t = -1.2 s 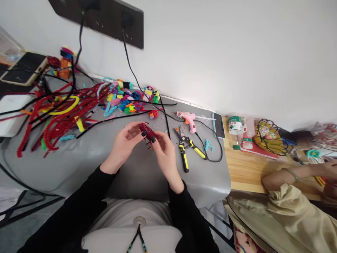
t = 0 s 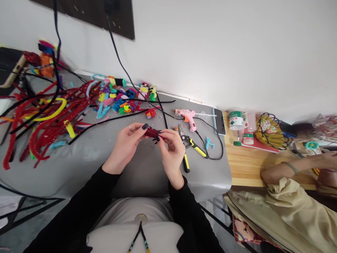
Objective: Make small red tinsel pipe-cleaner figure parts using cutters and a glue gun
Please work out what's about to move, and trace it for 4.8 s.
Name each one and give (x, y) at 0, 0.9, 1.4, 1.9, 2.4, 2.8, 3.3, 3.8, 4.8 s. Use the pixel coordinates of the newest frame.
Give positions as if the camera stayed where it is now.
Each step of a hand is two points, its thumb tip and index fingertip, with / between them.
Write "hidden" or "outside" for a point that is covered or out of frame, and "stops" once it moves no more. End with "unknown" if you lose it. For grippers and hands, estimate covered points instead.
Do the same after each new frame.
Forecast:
folded red tinsel pipe-cleaner piece: (152, 132) (152, 133) (152, 134) (151, 135) (148, 133) (147, 133) (143, 134) stops
pink hot glue gun: (189, 116) (189, 116) (189, 116) (189, 116) (188, 115) (175, 126) (168, 126) (167, 126) (170, 126)
left hand: (149, 126)/(145, 128) (149, 133)/(147, 129) (147, 131)/(144, 132) (148, 138)/(145, 133) (145, 138)/(143, 132) stops
right hand: (159, 137)/(157, 137) (163, 133)/(164, 134) (161, 133)/(161, 133) (162, 133)/(160, 131) (187, 120)/(193, 119) (175, 133)/(181, 127) (170, 134)/(174, 131) (171, 134)/(173, 130) (175, 133)/(176, 130)

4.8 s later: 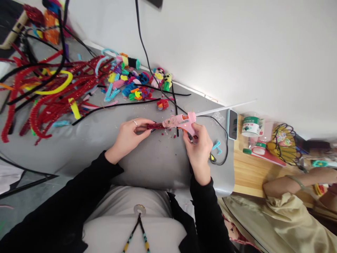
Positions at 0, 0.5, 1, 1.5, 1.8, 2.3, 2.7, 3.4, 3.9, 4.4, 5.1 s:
folded red tinsel pipe-cleaner piece: (153, 126) (156, 126) (158, 126) (158, 126) (158, 126) (159, 128) (162, 133) (165, 135) stops
pink hot glue gun: (184, 122) (187, 123) (190, 123) (192, 123) (194, 123) (200, 116) stops
left hand: (153, 129)/(154, 125) (152, 129)/(153, 125) (152, 129)/(153, 125) (153, 129)/(153, 125) (153, 129)/(152, 124) (153, 131)/(153, 126) (154, 136)/(155, 131) (159, 137)/(160, 135) (160, 136)/(160, 135) (161, 137)/(161, 136) (161, 139)/(158, 135)
right hand: (187, 131)/(189, 127) (189, 131)/(192, 127) (192, 132)/(195, 128) (194, 132)/(197, 128) (196, 132)/(199, 129) (198, 120)/(205, 115) (171, 137)/(166, 131) (171, 139)/(165, 134) (172, 138)/(166, 135) (174, 138)/(166, 136) (174, 139)/(169, 140)

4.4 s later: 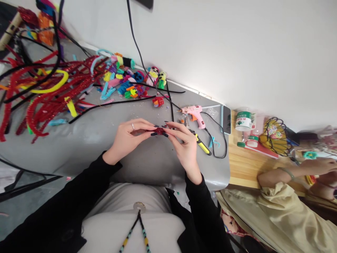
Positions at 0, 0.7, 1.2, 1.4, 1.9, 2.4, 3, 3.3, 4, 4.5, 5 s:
folded red tinsel pipe-cleaner piece: (160, 131) (160, 131) (161, 131) (160, 130) (160, 130) (161, 132) (164, 134) (164, 133) (166, 135) stops
right hand: (169, 132)/(161, 131) (169, 133)/(165, 134) (170, 133)/(165, 135) (169, 133)/(166, 130) (170, 134)/(167, 129) (169, 134)/(167, 134) (172, 137)/(169, 137) (171, 137)/(168, 134) (174, 136)/(170, 138) (176, 138)/(174, 139) (179, 137)/(174, 140)

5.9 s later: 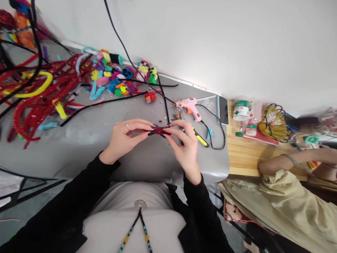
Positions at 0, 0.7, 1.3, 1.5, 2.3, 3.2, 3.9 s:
folded red tinsel pipe-cleaner piece: (160, 131) (157, 129) (157, 131) (157, 131) (158, 131) (162, 136) (162, 139)
left hand: (151, 132)/(154, 131) (150, 131)/(150, 129) (152, 133)/(153, 129) (152, 133)/(152, 131) (151, 134)/(151, 132) (152, 135)/(153, 135) (149, 133)/(147, 134)
right hand: (167, 133)/(163, 131) (165, 132)/(164, 128) (168, 132)/(165, 133) (168, 132)/(165, 134) (164, 134)/(165, 134) (158, 138)/(157, 131) (152, 139)/(150, 130)

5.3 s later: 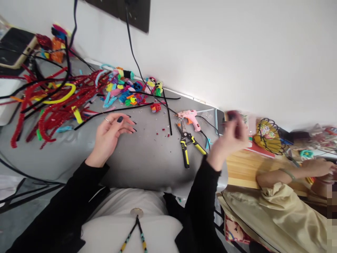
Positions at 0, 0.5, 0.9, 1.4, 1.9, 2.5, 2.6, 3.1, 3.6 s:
folded red tinsel pipe-cleaner piece: (235, 121) (217, 118) (207, 117) (211, 128) (201, 130) (154, 157) (155, 158) (151, 160) (150, 159)
left hand: (125, 118)/(127, 119) (119, 115)/(122, 116) (122, 114)/(123, 115) (128, 115)/(129, 115) (132, 120)/(132, 118) (174, 134)/(177, 134) (175, 133)/(176, 135) (172, 128)/(167, 127) (164, 121)/(161, 122)

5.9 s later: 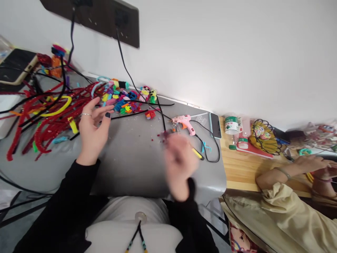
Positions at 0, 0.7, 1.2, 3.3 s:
folded red tinsel pipe-cleaner piece: (168, 141) (219, 131) (184, 130) (183, 129)
left hand: (113, 112)/(102, 98) (133, 123)/(133, 133) (130, 122)/(131, 126) (133, 124)/(134, 117)
right hand: (153, 153)/(145, 150) (200, 131)/(197, 125) (180, 135)/(176, 129) (119, 167)/(122, 154)

